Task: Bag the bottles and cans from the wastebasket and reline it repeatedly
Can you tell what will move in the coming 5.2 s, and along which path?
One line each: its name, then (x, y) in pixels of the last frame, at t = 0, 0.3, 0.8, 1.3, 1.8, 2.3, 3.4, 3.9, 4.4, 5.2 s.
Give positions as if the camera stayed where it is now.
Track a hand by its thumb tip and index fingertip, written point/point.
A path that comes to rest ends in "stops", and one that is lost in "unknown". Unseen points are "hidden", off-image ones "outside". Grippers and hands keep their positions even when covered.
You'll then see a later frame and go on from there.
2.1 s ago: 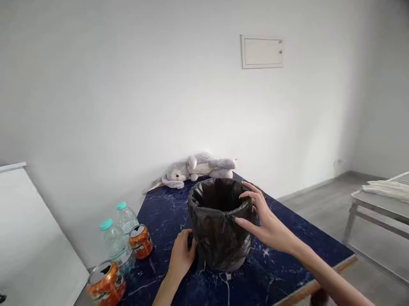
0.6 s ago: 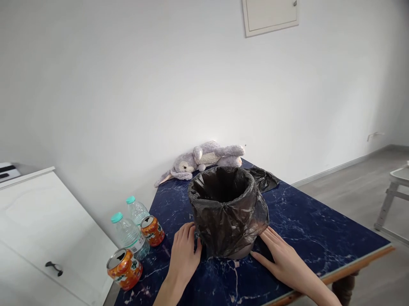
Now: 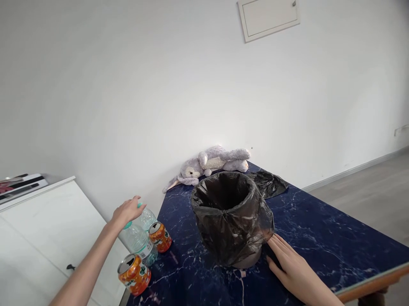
clear plastic bottle with teal cap: (148, 221) (148, 218) (179, 163) (205, 207) (204, 210) (204, 210) hidden hidden hidden hidden
clear plastic bottle with teal cap: (139, 243) (139, 243) (139, 243) (139, 243) (139, 243) (129, 219) hidden hidden hidden hidden
orange soda can: (160, 237) (160, 237) (160, 237) (160, 237) (160, 237) (160, 237) (160, 237) (161, 215) (218, 197) (224, 201)
left hand: (145, 202)/(140, 199) (148, 202)/(143, 202) (152, 151)/(146, 146) (201, 196)/(204, 197) (141, 222)/(140, 213) (120, 207)/(125, 199) (170, 212)/(168, 205) (162, 213)/(162, 204) (205, 192)/(197, 169) unknown

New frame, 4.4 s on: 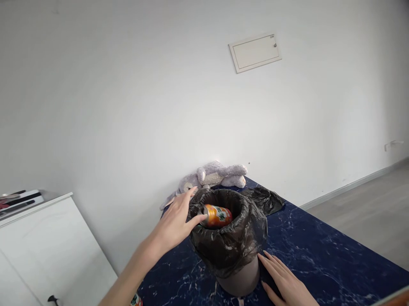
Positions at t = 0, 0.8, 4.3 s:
black trash bag: (228, 232) (228, 232) (211, 187)
right hand: (265, 279)/(256, 256) (265, 280)/(256, 256) (234, 138)/(232, 138)

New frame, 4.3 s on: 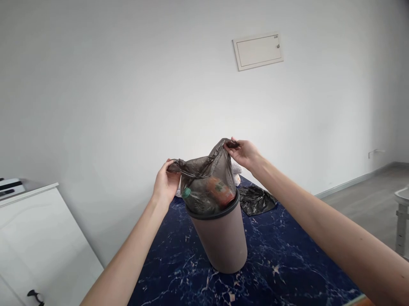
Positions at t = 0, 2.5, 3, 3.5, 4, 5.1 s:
black trash bag: (208, 183) (200, 265) (202, 280) (212, 281) (212, 284) outside
right hand: (234, 135)/(231, 135) (273, 195)/(275, 208) (281, 188)/(281, 211) (252, 224)/(254, 232) (233, 243)/(230, 222) (234, 266)/(238, 267)

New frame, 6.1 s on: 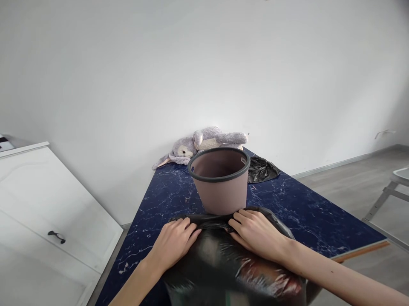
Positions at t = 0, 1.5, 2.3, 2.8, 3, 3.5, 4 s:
black trash bag: (227, 265) (233, 264) (224, 245) (211, 256) (203, 270) (197, 265) (195, 259)
left hand: (198, 230)/(194, 232) (236, 204)/(205, 217) (154, 175)/(149, 182) (156, 179)/(149, 181) (194, 178)/(187, 175) (171, 163)/(185, 174) (188, 202)/(175, 165)
right hand: (231, 230)/(235, 232) (192, 166)/(165, 183) (252, 161)/(240, 174) (202, 222)/(202, 184) (181, 246)/(183, 214) (187, 231)/(202, 189) (182, 219)/(191, 232)

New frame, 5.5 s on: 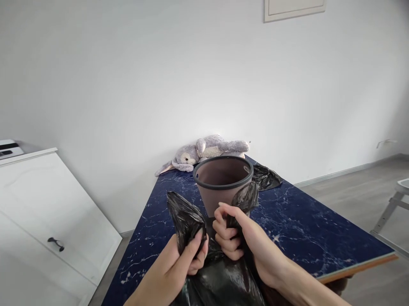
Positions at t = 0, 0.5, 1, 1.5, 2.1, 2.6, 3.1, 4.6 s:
black trash bag: (217, 276) (215, 275) (211, 270) (212, 268) (207, 273) (213, 272) (219, 275) (218, 270)
left hand: (203, 229)/(202, 258) (201, 231)/(193, 257) (196, 223)/(194, 247) (193, 222)/(183, 245) (190, 216)/(176, 241) (188, 223)/(195, 234) (195, 236)/(201, 226) (200, 211)/(199, 215)
right hand: (220, 205)/(226, 226) (213, 210)/(216, 239) (211, 208)/(201, 221) (195, 215)/(208, 238) (195, 230)/(197, 250) (188, 234)/(189, 228) (196, 208)/(193, 233) (227, 233)/(192, 201)

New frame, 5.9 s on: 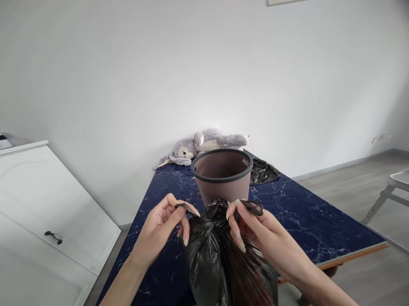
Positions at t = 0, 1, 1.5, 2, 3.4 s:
black trash bag: (227, 263) (207, 269) (199, 274) hidden (295, 199)
left hand: (184, 203)/(178, 214) (179, 208)/(172, 223) (182, 224)/(182, 228) (162, 214)/(164, 215) (169, 229)/(169, 231)
right hand: (238, 201)/(227, 221) (216, 243)/(201, 226) (212, 265)/(218, 278) unknown

